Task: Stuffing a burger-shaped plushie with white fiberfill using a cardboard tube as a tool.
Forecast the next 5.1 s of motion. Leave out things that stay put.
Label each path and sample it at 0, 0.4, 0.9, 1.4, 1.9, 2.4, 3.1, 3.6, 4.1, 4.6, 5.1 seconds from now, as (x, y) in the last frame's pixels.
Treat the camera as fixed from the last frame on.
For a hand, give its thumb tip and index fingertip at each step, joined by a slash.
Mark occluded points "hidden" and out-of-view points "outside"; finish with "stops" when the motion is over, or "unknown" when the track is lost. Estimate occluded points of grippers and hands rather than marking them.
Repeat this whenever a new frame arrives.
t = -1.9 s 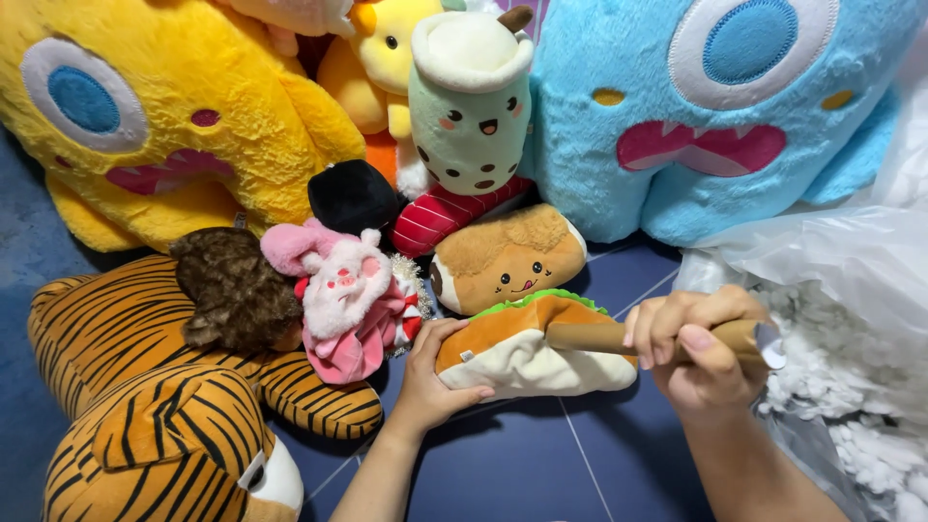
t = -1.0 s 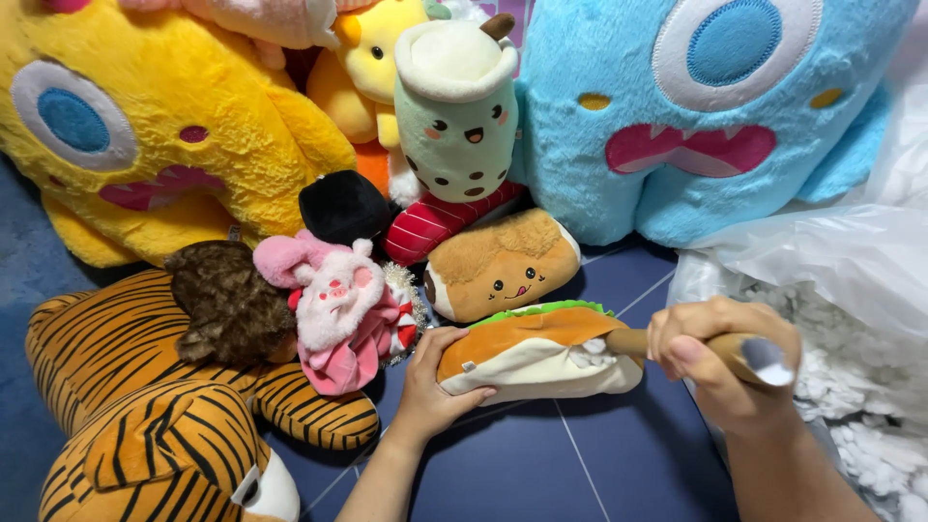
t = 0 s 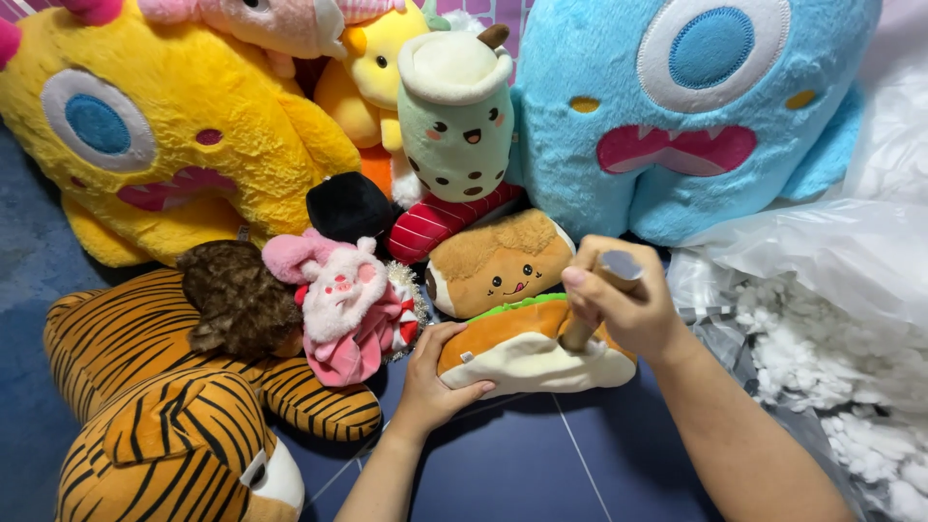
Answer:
burger-shaped plushie: (534, 348) (530, 349) (535, 351) (534, 359) (537, 364) (554, 348) (548, 340) stops
cardboard tube: (597, 300) (642, 326) (648, 344) (664, 343) (654, 342) (648, 310) (606, 307) (605, 303) (607, 305) stops
left hand: (494, 384)/(466, 327) (479, 377)/(462, 327) (483, 376)/(475, 331) (491, 382)/(477, 344) (505, 405)/(486, 344) (522, 367)/(498, 326) (499, 361)/(495, 320) (465, 338)/(491, 317) (472, 340)/(491, 315) (475, 340)/(491, 314) (477, 345)/(487, 314)
right hand: (566, 272)/(583, 296) (663, 306)/(660, 343) (680, 325)/(655, 334) (697, 323)/(681, 335) (671, 325)/(654, 332) (648, 292)/(639, 299) (613, 288)/(618, 299) (616, 281)/(618, 297) stops

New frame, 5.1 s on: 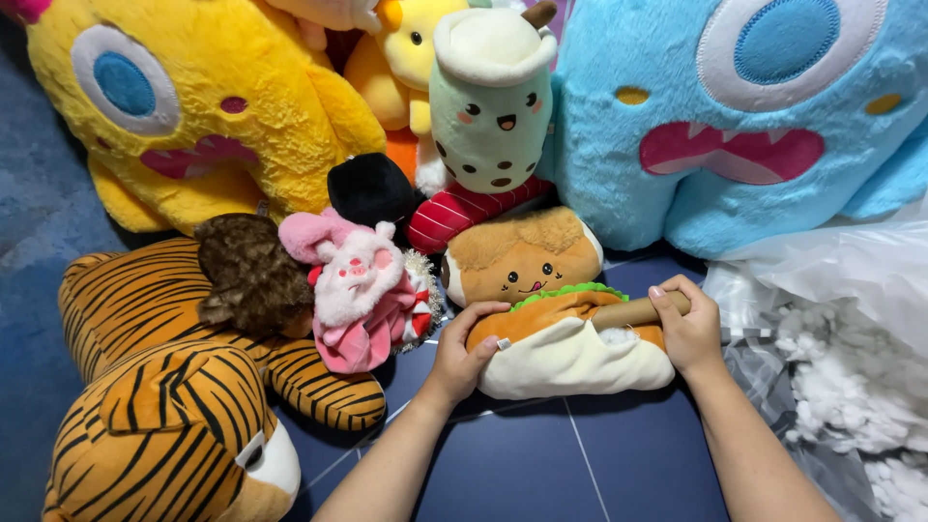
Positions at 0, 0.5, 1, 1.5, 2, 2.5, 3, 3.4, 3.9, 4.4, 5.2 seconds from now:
burger-shaped plushie: (568, 345) (566, 347) (561, 345) (563, 351) (563, 344) (563, 350) (566, 353) (559, 354) (571, 336) (550, 333) (555, 337)
cardboard tube: (639, 312) (654, 318) (676, 317) (645, 335) (663, 333) (688, 325) (663, 338) (691, 322) (703, 314) (695, 321) (709, 340)
left hand: (496, 337)/(508, 307) (502, 349)/(499, 318) (493, 341)/(497, 311) (519, 347)/(516, 323) (511, 355)/(489, 309) (510, 408)/(497, 304) (516, 392)/(500, 305) (483, 355)/(504, 328) (513, 376)/(507, 305) (470, 352)/(484, 325) (494, 339)/(490, 307)
right hand: (654, 286)/(653, 296) (676, 293)/(671, 303) (722, 291)/(724, 303) (658, 311)/(662, 322) (682, 308)/(683, 317) (728, 293)/(729, 306) (671, 312)/(677, 322) (746, 290)/(745, 305) (762, 288)/(761, 304) (761, 289)/(761, 309) (756, 321)/(765, 324)

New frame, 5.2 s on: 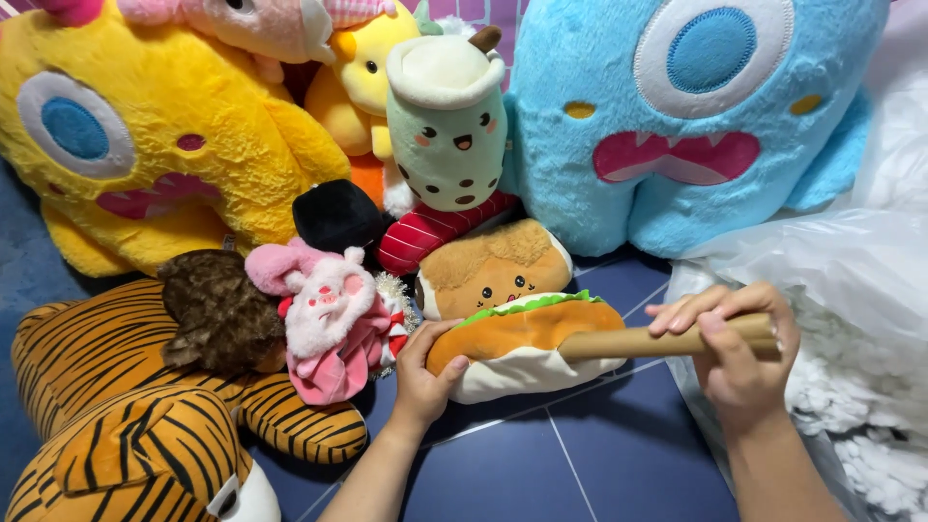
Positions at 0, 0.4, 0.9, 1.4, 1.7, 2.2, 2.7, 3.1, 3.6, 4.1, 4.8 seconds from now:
cardboard tube: (667, 339) (646, 362) (629, 348) (637, 335) (619, 311) (645, 323) (621, 316) (619, 322) (757, 340) (675, 349) (649, 359)
right hand: (708, 317)/(716, 320) (663, 352)/(662, 325) (585, 334)/(600, 373) (608, 321)/(622, 356) (591, 284)/(609, 320) (639, 308)/(645, 335) (594, 285)/(612, 333) (604, 292)/(620, 330) (893, 319)/(850, 343) (663, 366)/(673, 358) (778, 382)/(797, 347)

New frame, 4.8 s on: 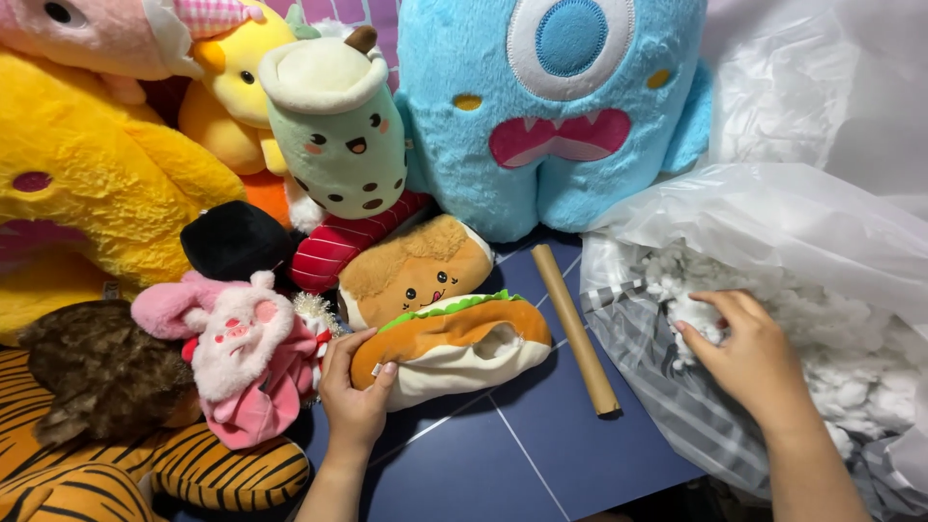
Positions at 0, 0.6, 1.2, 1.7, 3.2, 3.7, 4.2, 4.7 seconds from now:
clump of white fiberfill: (696, 319) (686, 327) (677, 347) (675, 351) (698, 353) (560, 351) (483, 351) (492, 345)
right hand: (681, 328)/(691, 294) (688, 349)/(686, 330) (679, 369)/(686, 375) (662, 363)/(663, 342) (702, 339)/(707, 327) (559, 304)/(566, 281) (471, 349)/(484, 343) (475, 356)/(480, 356)

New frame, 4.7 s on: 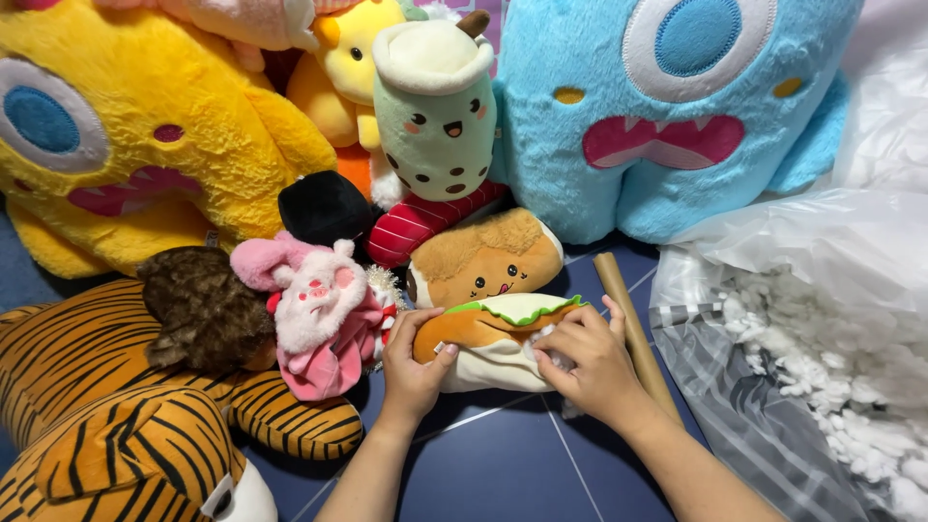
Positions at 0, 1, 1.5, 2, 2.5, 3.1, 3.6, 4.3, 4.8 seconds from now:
burger-shaped plushie: (496, 342) (503, 339) (509, 338) (503, 337) (511, 351) (514, 342) (503, 341) (516, 337) (525, 334)
cardboard tube: (637, 339) (637, 339) (637, 339) (637, 339) (637, 339) (637, 339) (637, 339) (637, 339) (697, 378)
clump of white fiberfill: (551, 345) (551, 335) (551, 335) (556, 324) (563, 339) (576, 331) (582, 328) stops
left hand: (456, 344)/(440, 310) (443, 340)/(430, 319) (445, 339)/(432, 317) (446, 339)/(433, 317) (468, 367)/(459, 341) (456, 351)/(444, 327) (452, 352)/(442, 328) (449, 339)/(438, 313) (469, 340)/(466, 329)
right hand: (533, 353)/(537, 353) (580, 404)/(604, 392) (582, 398)/(589, 402) (605, 329)/(566, 316) (551, 350)/(570, 292) (602, 326)/(580, 294) (589, 328)/(565, 288) (662, 419)/(688, 374) (708, 392)/(727, 368)

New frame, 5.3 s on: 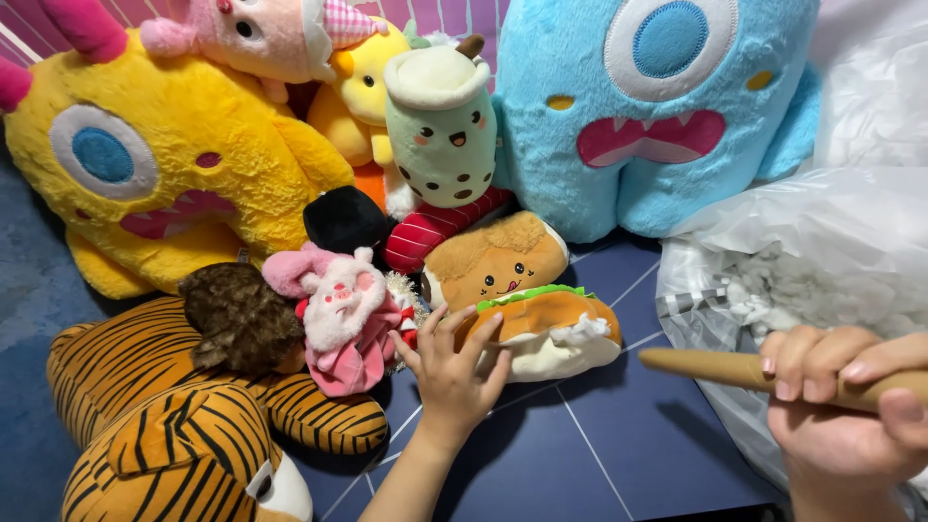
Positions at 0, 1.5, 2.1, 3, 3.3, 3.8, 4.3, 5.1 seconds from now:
burger-shaped plushie: (541, 335) (551, 316) (551, 326) (539, 330) (525, 338) (546, 336) (546, 336) (562, 317)
cardboard tube: (783, 377) (539, 360) (576, 361) (612, 279) (562, 287) (625, 269) (617, 260) (521, 328)
right hand: (902, 405)/(833, 400) (472, 394)/(508, 393) (505, 412)/(548, 404) (597, 309)/(615, 335) (543, 298)/(566, 315) (594, 320)/(717, 286) (611, 305)/(661, 266) (510, 349)/(526, 349)

